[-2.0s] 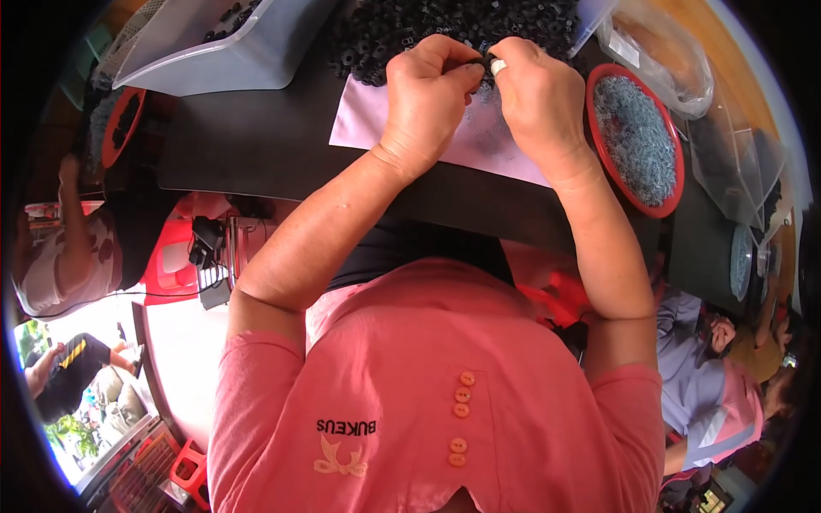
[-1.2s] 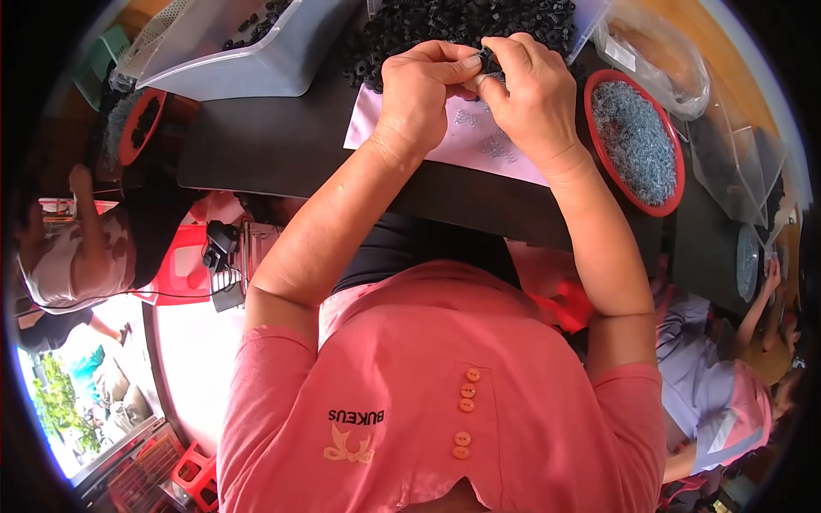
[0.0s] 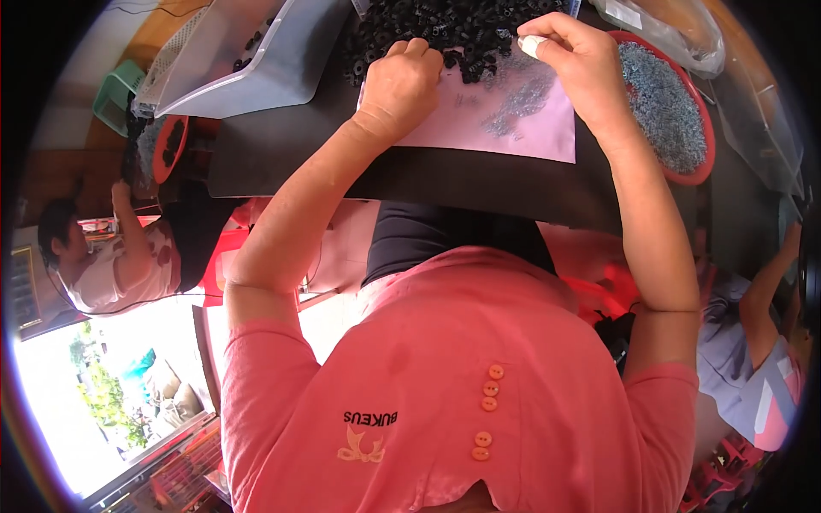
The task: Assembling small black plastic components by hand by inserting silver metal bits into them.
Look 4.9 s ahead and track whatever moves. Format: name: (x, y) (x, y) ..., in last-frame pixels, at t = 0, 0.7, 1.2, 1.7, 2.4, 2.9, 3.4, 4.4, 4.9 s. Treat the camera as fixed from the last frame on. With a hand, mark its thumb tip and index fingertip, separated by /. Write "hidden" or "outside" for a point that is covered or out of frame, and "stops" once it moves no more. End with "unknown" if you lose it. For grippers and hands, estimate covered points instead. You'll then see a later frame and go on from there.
small black plastic component: hidden hidden hidden hidden hidden (512, 44) (483, 62) (439, 127) (441, 130)
silver metal bit: (517, 38) (536, 27) (553, 18) (551, 21) (551, 21) (517, 38) (497, 53) hidden hidden
left hand: (437, 74)/(436, 70) (510, 4)/(502, 9) (481, 35)/(473, 30) (463, 36)/(456, 29) (487, 19)/(481, 12) (506, 42)/(509, 47) (485, 66)/(483, 59) (444, 138)/(440, 128) (444, 137)/(442, 129)
right hand: (533, 45)/(521, 30) (535, 23)/(527, 13) (565, 21)/(563, 18) (565, 26)/(560, 19) (562, 25)/(563, 21) (527, 42)/(521, 35) (512, 57)/(504, 46) (460, 64)/(443, 63) (443, 61)/(432, 60)

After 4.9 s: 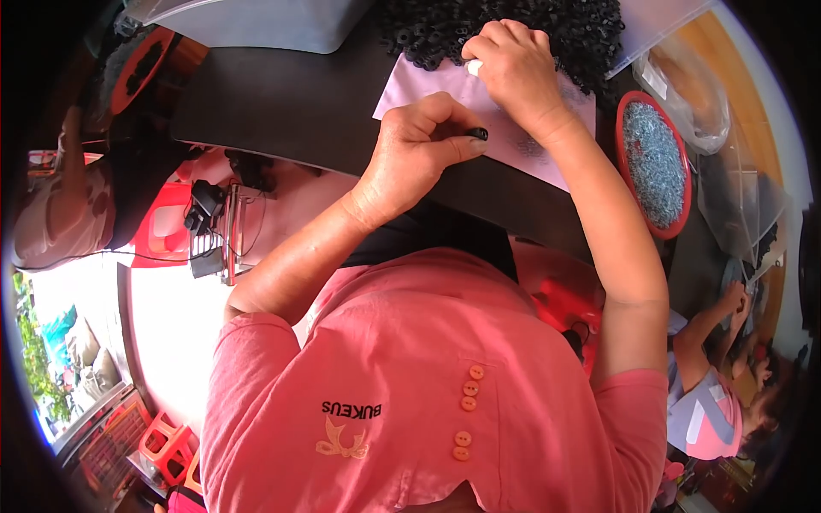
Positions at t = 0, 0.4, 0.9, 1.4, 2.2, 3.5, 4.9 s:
small black plastic component: (477, 133) (464, 19) (498, 26) (532, 62) (529, 69) (519, 68) hidden
left hand: (478, 142)/(478, 133) (463, 25)/(464, 27) (492, 28)/(497, 33) (527, 61)/(529, 59) (531, 71)/(531, 67) (518, 72)/(517, 67) (482, 94)/(494, 83)
right hand: (483, 62)/(471, 57) (487, 88)/(481, 80) (480, 101)/(484, 92) (565, 61)/(550, 43) (554, 69)/(541, 56) (537, 78)/(534, 56) (590, 78)/(586, 69)

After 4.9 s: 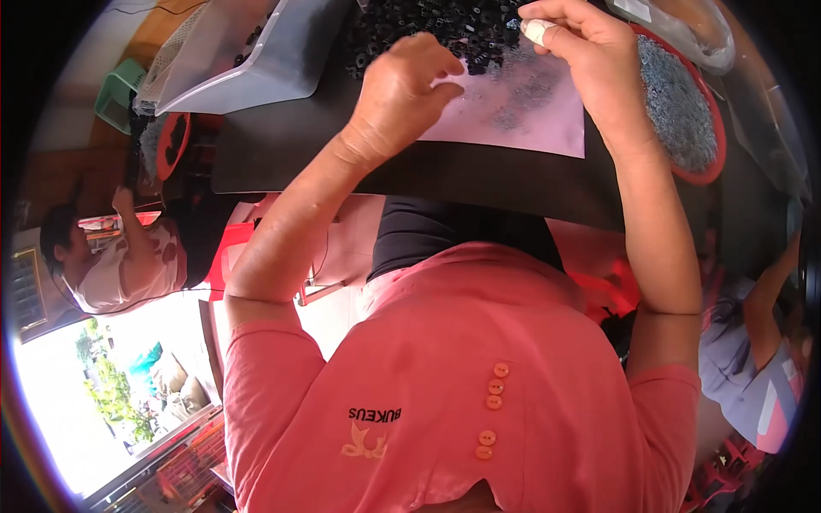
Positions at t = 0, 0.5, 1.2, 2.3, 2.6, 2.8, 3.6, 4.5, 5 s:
small black plastic component: hidden hidden hidden (484, 68) (477, 72) (464, 87) (454, 121) (447, 113) (454, 82)
small black plastic component: hidden hidden hidden hidden hidden hidden (443, 46) (455, 63) (463, 77)
silver metal bit: hidden hidden (508, 43) (492, 48) (482, 67) hidden hidden hidden hidden
left hand: (449, 84)/(454, 69) (466, 89)/(465, 79) (447, 12)/outside (485, 71)/(479, 62) (478, 82)/(474, 75) (464, 95)/(461, 91) (459, 128)/(455, 121) (453, 123)/(448, 114) (456, 90)/(459, 80)
right hand: (531, 25)/(527, 19) (497, 72)/(485, 59) (521, 44)/(508, 40) (507, 51)/(498, 42) (499, 67)/(483, 56) (483, 92)/(465, 79) (440, 49)/(434, 45) (441, 59)/(431, 58) (475, 70)/(471, 72)

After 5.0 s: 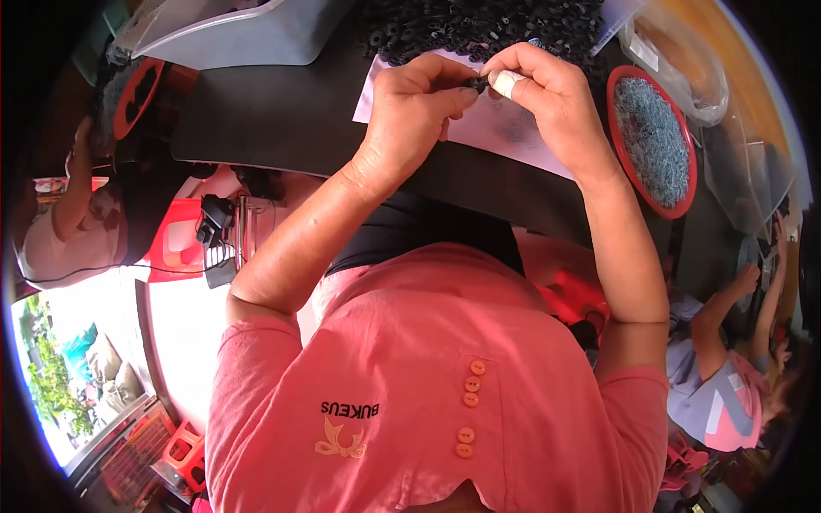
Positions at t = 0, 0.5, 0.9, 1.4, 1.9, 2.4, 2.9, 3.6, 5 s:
small black plastic component: (471, 85) (492, 70) (486, 73) (485, 77) (485, 83) (483, 78) (490, 71) hidden hidden
small black plastic component: (484, 82) (503, 70) (496, 72) (494, 74) (494, 79) (491, 75) (496, 69) hidden hidden
left hand: (471, 93)/(474, 83) (493, 80)/(493, 70) (487, 79)/(488, 70) (484, 82)/(483, 75) (485, 94)/(485, 85) (481, 84)/(481, 74) (484, 74)/(484, 79) unknown
right hand: (500, 79)/(492, 79) (516, 68)/(506, 63) (507, 73)/(502, 68) (508, 81)/(501, 69) (508, 84)/(499, 67) (499, 86)/(498, 72) (495, 85)/(500, 57) (558, 61)/(561, 34) (490, 120)/(481, 111)

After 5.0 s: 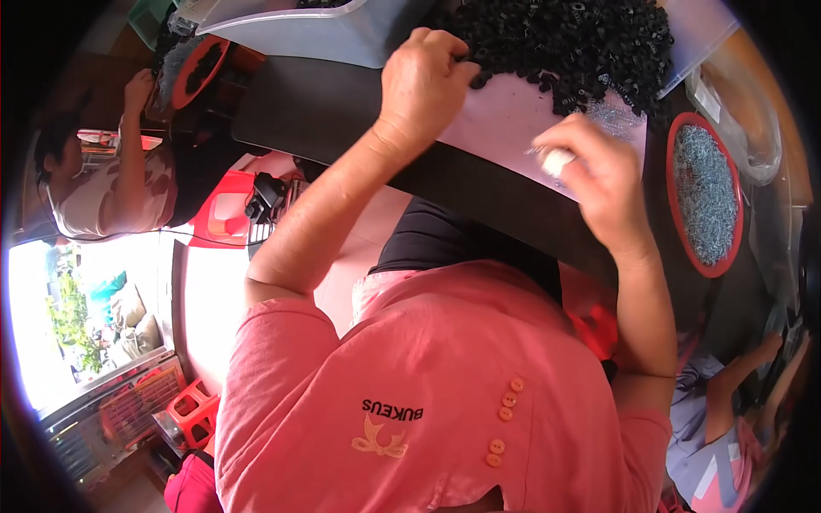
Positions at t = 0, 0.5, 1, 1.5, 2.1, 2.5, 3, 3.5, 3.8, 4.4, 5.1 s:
small black plastic component: hidden hidden (462, 57) (555, 132) (532, 143) (542, 165) (542, 168) (540, 105) (550, 96) (555, 99) (545, 102)
silver metal bit: (531, 150) (548, 136) (569, 130) (578, 130) hidden hidden hidden hidden hidden hidden hidden
left hand: (471, 67)/(463, 51) (453, 65)/(439, 49) (470, 68)/(462, 59) (547, 127)/(546, 124) (527, 142)/(528, 139) (538, 171)/(540, 163) (539, 175)/(537, 167) (534, 106)/(537, 106) (549, 100)/(550, 95) (553, 103)/(553, 97) (545, 110)/(545, 103)
right hand: (556, 156)/(547, 146) (567, 145)/(563, 139) (587, 140)/(585, 131) (591, 139)/(590, 129) (558, 158)/(552, 139) (576, 114)/(564, 105) (567, 108)/(561, 104) (569, 98)/(553, 95) (577, 92)/(563, 91) (576, 101)/(572, 94) (561, 107)/(566, 108)

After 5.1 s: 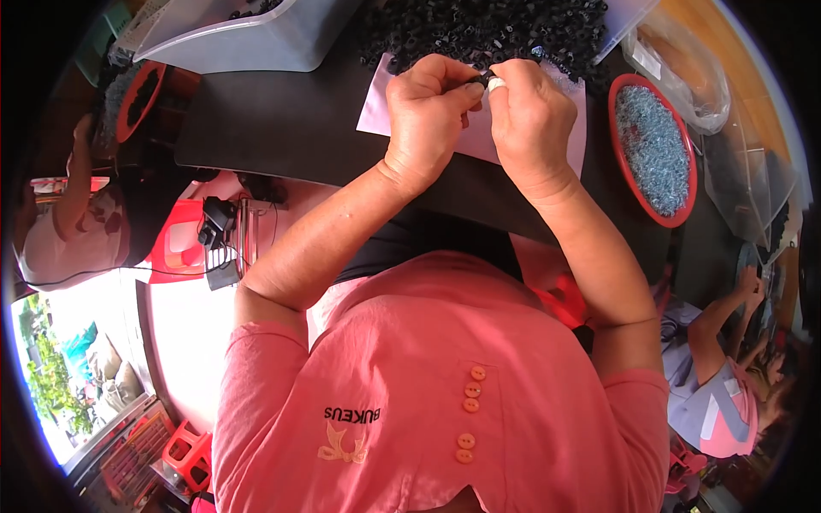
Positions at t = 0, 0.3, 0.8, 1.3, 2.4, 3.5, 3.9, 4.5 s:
silver metal bit: hidden hidden hidden hidden hidden (502, 76) (549, 54) (571, 49)
left hand: (479, 89)/(479, 82) (477, 89)/(474, 82) (474, 73)/(476, 71) (470, 81)/(474, 81) (498, 87)/(506, 74) (504, 88)/(497, 76) (506, 40)/(514, 34) (505, 35)/(501, 30)
right hand: (495, 83)/(500, 83) (495, 87)/(501, 89) (490, 90)/(497, 62) (480, 101)/(484, 82) (583, 55)/(584, 45) (514, 72)/(513, 93) (572, 59)/(557, 52) (587, 56)/(570, 48)

